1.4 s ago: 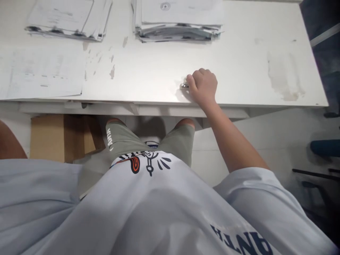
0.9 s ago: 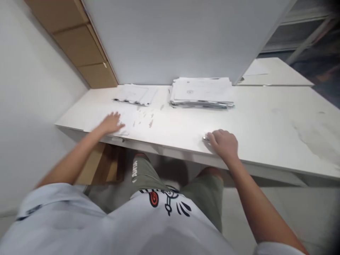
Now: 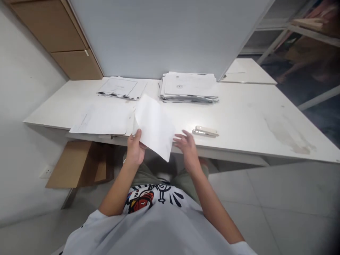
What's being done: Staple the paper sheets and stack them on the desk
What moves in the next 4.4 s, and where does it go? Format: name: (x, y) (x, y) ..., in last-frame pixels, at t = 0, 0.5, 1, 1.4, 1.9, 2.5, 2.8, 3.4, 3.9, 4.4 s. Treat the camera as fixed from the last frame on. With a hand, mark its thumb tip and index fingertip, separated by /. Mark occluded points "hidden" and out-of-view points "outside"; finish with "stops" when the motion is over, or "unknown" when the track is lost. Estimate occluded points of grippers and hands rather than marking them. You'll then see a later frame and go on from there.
white printed paper sheet: (154, 127) (184, 127) (185, 135) (182, 136) (188, 136) (169, 148) (166, 138) (183, 146) (183, 162) (191, 148)
white sheet with text block: (104, 119) (104, 119) (104, 119) (104, 119) (104, 119) (106, 122) (108, 121) (159, 125) (166, 131) (161, 134)
left hand: (141, 129)/(143, 127) (119, 138)/(129, 127) (111, 150)/(127, 130) (109, 155)/(125, 132) (140, 147)/(140, 132) (124, 136)/(127, 132) (125, 131)/(128, 127) (166, 150)/(170, 138) (156, 148)/(167, 136) (148, 147)/(162, 139)
right hand: (183, 137)/(182, 132) (193, 141)/(204, 130) (194, 146)/(203, 136) (193, 148)/(202, 140) (197, 149)/(207, 141) (189, 155)/(180, 155) (184, 146)/(177, 144) (190, 152)/(184, 140) (197, 152)/(189, 148) (190, 152)/(188, 151)

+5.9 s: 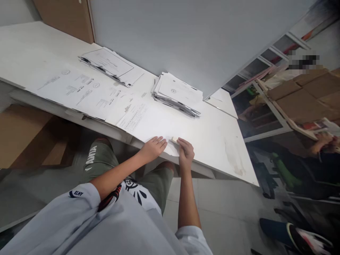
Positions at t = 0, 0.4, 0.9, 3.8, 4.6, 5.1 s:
cream stapler: (176, 142) (174, 141) (177, 139) (190, 130) (190, 129) (191, 132)
white sheet with text block: (147, 127) (147, 128) (147, 109) (187, 85) stops
paper set with logos and stamps: (75, 90) (75, 90) (75, 90) hidden hidden (176, 120)
left hand: (162, 147)/(166, 144) (160, 149)/(166, 144) (138, 116)/(145, 106) unknown
right hand: (181, 146)/(177, 141) (180, 147)/(174, 143) (175, 144)/(174, 135) (177, 129)/(179, 126) (178, 130)/(179, 126) (181, 132)/(180, 125)

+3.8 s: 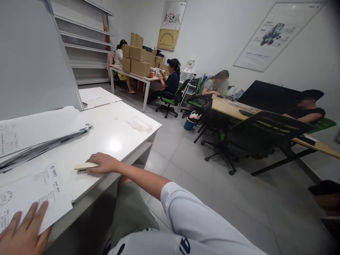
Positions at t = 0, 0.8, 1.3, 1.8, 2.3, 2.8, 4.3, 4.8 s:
cream stapler: (87, 167) (85, 167) (87, 170) (100, 159) (100, 164) (96, 168) (90, 166) (89, 166)
paper set with logos and stamps: hidden hidden (35, 201) (12, 229) (30, 207) (48, 195) (22, 137) (33, 146)
right hand: (84, 173)/(83, 168) (85, 173)/(84, 167) (89, 171)/(82, 167) (105, 159)/(99, 157) (106, 162)/(99, 163) (99, 163)/(97, 165) (92, 160)/(94, 163) (92, 162)/(94, 163)

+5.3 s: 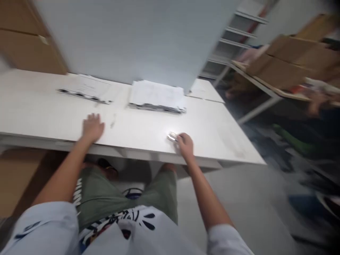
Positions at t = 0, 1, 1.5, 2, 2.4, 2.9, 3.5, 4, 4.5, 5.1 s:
paper set with black border: (88, 87) (88, 87) (78, 87) (74, 85) (108, 115) (126, 125) (124, 126) (130, 128) (133, 128) (128, 132)
right hand: (176, 135)/(175, 137) (174, 137)/(174, 140) (174, 138)/(175, 140) (174, 137)/(174, 140) (173, 134)/(172, 139) (176, 133)/(175, 137) (176, 133)/(175, 137) (176, 133)/(175, 136) (177, 128)/(182, 136) (180, 127)/(181, 136)

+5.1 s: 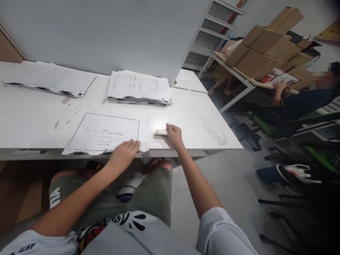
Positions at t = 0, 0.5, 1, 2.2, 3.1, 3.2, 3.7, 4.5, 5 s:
paper set with black border: (108, 134) (110, 134) (106, 132) (119, 135) (106, 135) (93, 136) (130, 59) (140, 86) (139, 87)
left hand: (131, 149)/(140, 144) (136, 148)/(145, 143) (130, 141)/(139, 135) (146, 152)/(156, 147) (126, 144)/(134, 137) (117, 134)/(119, 130) (135, 86)/(144, 75) (153, 96)/(154, 84) (51, 104)/(51, 108)
right hand: (167, 123)/(169, 133) (168, 122)/(167, 132) (167, 122)/(167, 132) (169, 121)/(167, 132) (166, 127)/(161, 128) (166, 127)/(161, 128) (166, 127)/(162, 127) (167, 127)/(163, 128) (166, 128)/(163, 130)

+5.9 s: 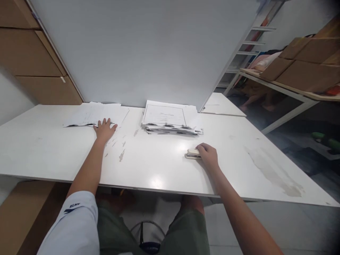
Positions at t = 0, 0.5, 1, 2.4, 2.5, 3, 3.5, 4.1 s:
white paper set with smudged edge: (96, 115) (94, 120) (92, 122) (92, 122) (94, 122) (91, 121) (87, 122) (88, 126)
left hand: (116, 124)/(109, 119) (111, 127)/(115, 125) (119, 130)/(109, 122) (103, 124)/(104, 122) (104, 124)/(105, 122) (107, 121)/(107, 119) (111, 124)/(105, 120) (106, 123)/(105, 124)

